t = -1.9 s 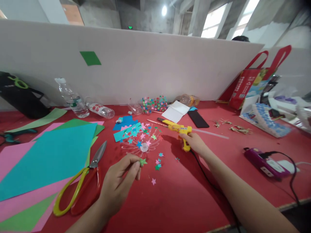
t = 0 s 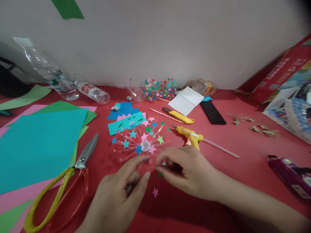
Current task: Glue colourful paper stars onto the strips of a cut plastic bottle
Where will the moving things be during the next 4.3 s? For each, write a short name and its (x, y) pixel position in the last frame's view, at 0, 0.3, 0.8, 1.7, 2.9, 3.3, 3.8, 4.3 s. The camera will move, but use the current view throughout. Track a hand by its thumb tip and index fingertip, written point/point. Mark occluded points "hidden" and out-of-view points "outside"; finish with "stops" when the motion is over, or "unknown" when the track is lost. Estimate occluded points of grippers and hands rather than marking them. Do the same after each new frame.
light green paper star: (154, 168) (152, 167) (153, 165) (150, 165) (153, 155) (149, 160) (150, 163) (152, 164)
left hand: (148, 174)/(151, 159) (147, 176)/(151, 163) (148, 174)/(153, 167) (148, 167)/(151, 168) (153, 158)/(150, 159) (151, 163)/(146, 163) (151, 162)/(147, 164) (153, 165)/(149, 165)
right hand: (161, 168)/(157, 168) (159, 168)/(157, 173) (158, 165)/(159, 174) (157, 165)/(154, 167) (163, 159)/(157, 158) (164, 172)/(159, 170) (164, 172)/(158, 171) (164, 173)/(156, 168)

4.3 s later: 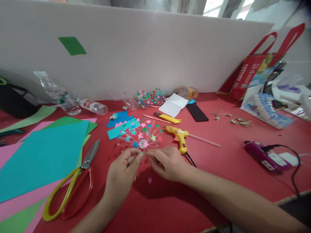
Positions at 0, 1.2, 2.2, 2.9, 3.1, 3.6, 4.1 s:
left hand: (143, 154)/(141, 156) (143, 154)/(142, 157) (143, 155)/(142, 157) (144, 154)/(144, 153) (142, 154)/(144, 151) (143, 154)/(145, 148) (142, 155)/(144, 155)
right hand: (152, 159)/(146, 156) (151, 158)/(147, 157) (151, 158)/(147, 157) (153, 157)/(147, 153) (152, 155)/(147, 149) (149, 152)/(144, 148) (148, 155)/(144, 153)

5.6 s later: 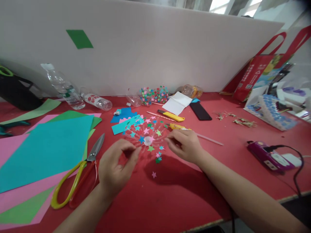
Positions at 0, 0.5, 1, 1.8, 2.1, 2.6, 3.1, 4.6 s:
dark green paper star: (158, 161) (158, 161) (161, 163) (164, 162) (163, 162) (163, 163) (162, 164) (163, 170)
small teal paper star: (160, 159) (160, 159) hidden hidden hidden hidden (163, 162) (170, 163)
left hand: (139, 150)/(137, 154) (154, 166)/(151, 169) (157, 168)/(154, 173) (154, 161)/(153, 164) (154, 162)/(153, 166) (156, 163)/(151, 171) (160, 161)/(152, 174) (161, 170)/(157, 174)
right hand: (167, 140)/(169, 146) (163, 162)/(165, 160) (163, 164)/(165, 165) (166, 161)/(168, 161) (165, 162)/(167, 163) (165, 161)/(167, 164) (165, 161)/(165, 162) (174, 139)/(180, 144)

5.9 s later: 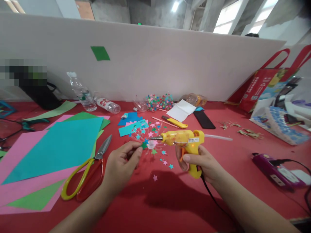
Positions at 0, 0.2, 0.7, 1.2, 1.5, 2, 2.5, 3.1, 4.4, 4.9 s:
yellow hot glue gun: (187, 139) (184, 143) (180, 155) (179, 156) (179, 156) (180, 156) (180, 156) (198, 136) (182, 138) (182, 138)
dark green paper star: (144, 145) (143, 145) (145, 144) (145, 144) (144, 144) (144, 144) (145, 144) (141, 145) (160, 169) (163, 158)
left hand: (140, 149)/(142, 150) (140, 148)/(141, 151) (140, 149)/(142, 153) (140, 150)/(143, 154) (140, 149)/(144, 152) (140, 150)/(143, 153) (140, 150)/(143, 153) (136, 147)/(139, 149) (158, 168)/(157, 176) (138, 148)/(140, 149)
right hand: (181, 158)/(178, 156) (175, 160)/(173, 158) (170, 165)/(169, 163) (169, 165)/(166, 162) (169, 165)/(169, 165) (170, 165)/(172, 169) (170, 166)/(172, 168) (189, 140)/(185, 144) (165, 168)/(161, 170) (168, 160)/(165, 164)

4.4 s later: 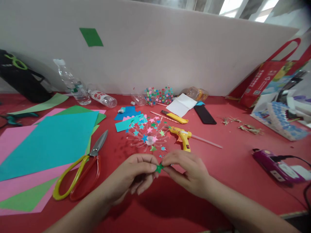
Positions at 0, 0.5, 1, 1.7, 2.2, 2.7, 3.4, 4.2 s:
dark green paper star: (159, 168) (163, 157) (148, 165) (150, 160) (151, 157) stops
left hand: (158, 167)/(156, 175) (135, 146)/(137, 147) (139, 150)/(142, 145) (145, 156)/(151, 154) (146, 158)/(153, 156) (145, 156)/(152, 157) stops
right hand: (166, 168)/(162, 170) (169, 158)/(166, 164) (155, 164)/(152, 169) (157, 159)/(155, 164) (157, 159)/(154, 162) (156, 157)/(154, 162) stops

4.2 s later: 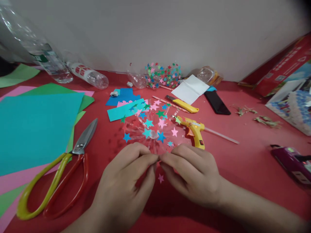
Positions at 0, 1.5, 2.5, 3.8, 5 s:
cut plastic bottle with star-covered strips: (154, 127) (147, 123) (159, 113) (161, 115) (165, 112)
dark green paper star: (159, 160) (150, 127) (135, 121) (136, 125) (168, 114)
left hand: (151, 159)/(161, 162) (156, 129)/(151, 133) (136, 123)/(133, 123) (140, 126)/(135, 127) (134, 132)/(144, 114)
right hand: (166, 162)/(162, 166) (156, 139)/(162, 128) (168, 130)/(172, 126) (170, 130)/(174, 125) (177, 130)/(186, 123)

